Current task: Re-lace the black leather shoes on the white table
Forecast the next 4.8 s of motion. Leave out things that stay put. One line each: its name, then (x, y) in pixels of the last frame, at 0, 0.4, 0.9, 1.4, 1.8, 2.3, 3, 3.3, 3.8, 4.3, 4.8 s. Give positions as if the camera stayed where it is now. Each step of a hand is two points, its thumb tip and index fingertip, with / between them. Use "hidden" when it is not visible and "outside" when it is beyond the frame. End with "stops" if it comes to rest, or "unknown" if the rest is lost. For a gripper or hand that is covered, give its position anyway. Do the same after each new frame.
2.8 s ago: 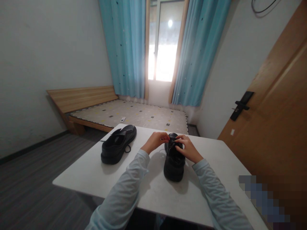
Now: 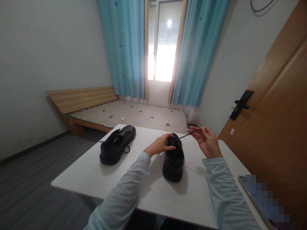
black shoelace: (185, 135) (187, 138) (182, 139) (180, 140) (180, 139) (182, 138) (174, 140) (176, 140) (177, 145) (174, 141) (174, 141)
left hand: (175, 149)/(174, 137) (174, 149)/(174, 138) (175, 147)/(178, 140) (178, 147)/(178, 145) (179, 146)/(179, 146) (176, 146)/(177, 146) (175, 137)/(173, 138) (178, 140)/(177, 140) (181, 157)/(179, 157) (169, 136)/(168, 137) (172, 139)/(170, 140)
right hand: (203, 127)/(201, 131) (206, 128)/(205, 132) (183, 141)/(183, 141) (178, 143)/(182, 144) (178, 142)/(180, 143) (183, 141)/(182, 133) (176, 147)/(174, 144) (179, 149)/(178, 137) (179, 151)/(177, 140) (180, 139)/(181, 140) (175, 139)/(177, 142)

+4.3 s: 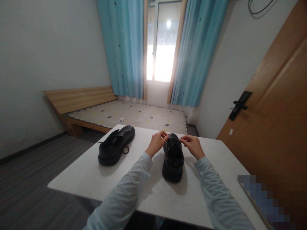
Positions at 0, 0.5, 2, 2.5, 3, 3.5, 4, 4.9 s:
left hand: (169, 136)/(168, 138) (172, 140)/(170, 140) (168, 139)/(169, 138) (172, 142)/(171, 141) (171, 142)/(170, 141) (168, 140)/(168, 142) (173, 141)/(173, 140) (167, 138)/(166, 140)
right hand: (179, 139)/(180, 141) (175, 140)/(177, 142) (178, 141)/(180, 141) (177, 141)/(178, 143) (179, 142)/(181, 145) (180, 143)/(184, 146) (176, 141)/(177, 142) (181, 141)/(183, 145)

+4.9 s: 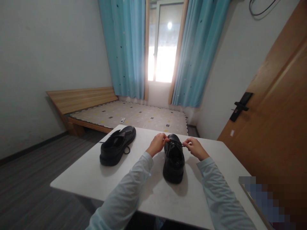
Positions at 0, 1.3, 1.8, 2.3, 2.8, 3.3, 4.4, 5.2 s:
left hand: (168, 139)/(167, 141) (166, 142)/(166, 144) (168, 142)/(174, 143) (175, 145)/(174, 145) (172, 143)/(171, 143) (167, 144)/(166, 144) (175, 144)/(172, 144) (170, 142)/(169, 142)
right hand: (182, 142)/(184, 146) (182, 147)/(184, 149) (183, 146)/(180, 145) (177, 143)/(178, 145) (181, 144)/(182, 146) (184, 148)/(186, 149) (176, 140)/(179, 146) (182, 140)/(182, 143)

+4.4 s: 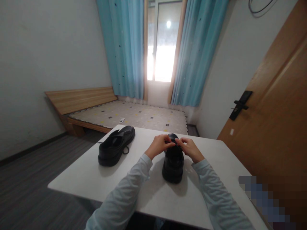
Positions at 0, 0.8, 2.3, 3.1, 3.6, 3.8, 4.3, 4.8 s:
black shoelace: (175, 142) (174, 143) (173, 147) (174, 143) (178, 142) (180, 142) (182, 141) (184, 141)
left hand: (174, 144)/(171, 144) (169, 141)/(168, 141) (162, 146)/(159, 147) (167, 139)/(166, 137) (175, 156)/(179, 155) (177, 153)/(180, 155) (182, 151)/(178, 153) (183, 152)/(180, 152)
right hand: (175, 139)/(179, 146) (181, 139)/(181, 143) (184, 146)/(185, 146) (181, 137)/(185, 140) (180, 138)/(180, 138) (181, 137)/(180, 137) (183, 135)/(181, 137) (184, 135)/(181, 137)

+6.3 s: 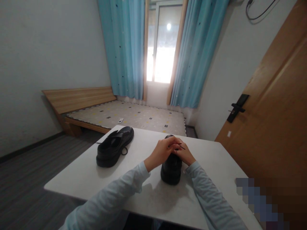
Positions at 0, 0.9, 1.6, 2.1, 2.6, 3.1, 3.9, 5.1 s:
black shoelace: (175, 146) (184, 170) (191, 175) (171, 136) (170, 134) (170, 135) (171, 140) (169, 138)
black leather shoe: (171, 163) (171, 157) (170, 156) (171, 162) stops
left hand: (178, 146)/(179, 146) (179, 166)/(186, 171) (184, 170)/(192, 176) (172, 128)/(172, 128) (164, 123)/(163, 124) (167, 132)/(167, 133) (174, 140)/(170, 143) (174, 140)/(173, 141)
right hand: (168, 149)/(169, 138) (167, 152)/(167, 140) (167, 151)/(167, 140) (167, 151)/(168, 140) (172, 147)/(172, 145) (172, 144)/(173, 145) (172, 142)/(171, 142) (172, 145)/(168, 145)

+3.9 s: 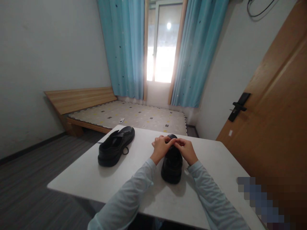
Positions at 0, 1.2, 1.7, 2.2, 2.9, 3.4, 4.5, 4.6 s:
left hand: (175, 139)/(171, 142) (174, 140)/(174, 140) (174, 139)/(173, 141) (178, 145)/(176, 146) (175, 143)/(177, 142) (176, 145)/(174, 143) (167, 133)/(167, 137) (166, 132)/(165, 136)
right hand: (173, 142)/(172, 141) (173, 145)/(169, 144) (175, 140)/(176, 140) (176, 140)/(177, 141) (176, 140)/(175, 139) (179, 137)/(178, 139) (184, 136)/(183, 139) (185, 136)/(184, 140)

